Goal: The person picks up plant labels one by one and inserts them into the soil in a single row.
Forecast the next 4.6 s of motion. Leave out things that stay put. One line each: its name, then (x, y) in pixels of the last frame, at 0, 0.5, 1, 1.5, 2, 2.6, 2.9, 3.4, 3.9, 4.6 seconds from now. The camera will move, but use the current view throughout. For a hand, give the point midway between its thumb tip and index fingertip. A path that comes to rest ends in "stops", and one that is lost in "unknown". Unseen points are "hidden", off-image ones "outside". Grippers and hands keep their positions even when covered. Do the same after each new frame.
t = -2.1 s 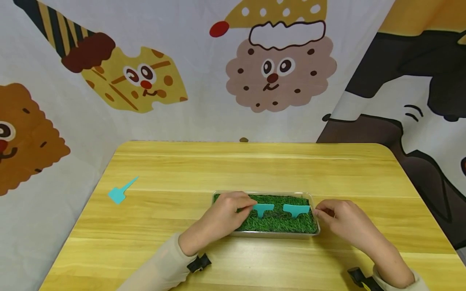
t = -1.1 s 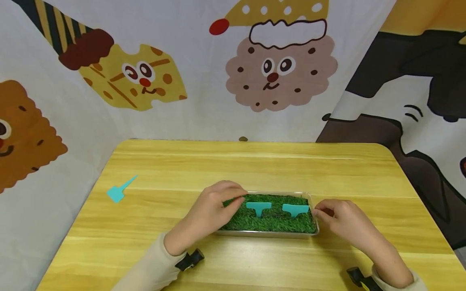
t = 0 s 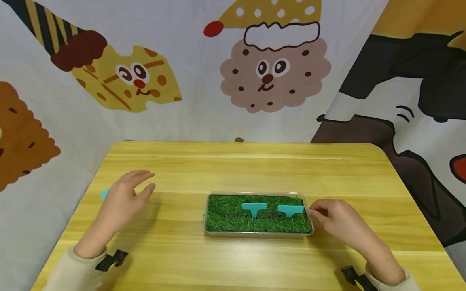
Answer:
teal T-shaped plant label: (107, 193) (115, 192) (117, 191) (128, 186) (140, 184) (142, 192) stops
left hand: (153, 182) (122, 185) (123, 198) (133, 194) (147, 189) (144, 183) (138, 185) (140, 192) (141, 194) (138, 190)

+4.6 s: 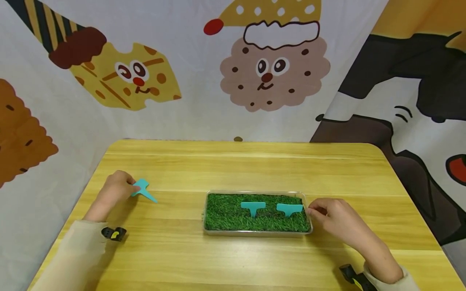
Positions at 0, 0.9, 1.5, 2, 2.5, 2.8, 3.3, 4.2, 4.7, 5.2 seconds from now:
teal T-shaped plant label: (142, 189) (146, 177) (153, 168) (163, 167) (177, 168) (185, 168) (195, 176) (215, 195) (220, 202) (221, 203)
left hand: (136, 189) (139, 176) (145, 170) (156, 168) (171, 170) (177, 171) (188, 178) (207, 196) (213, 201) (214, 203)

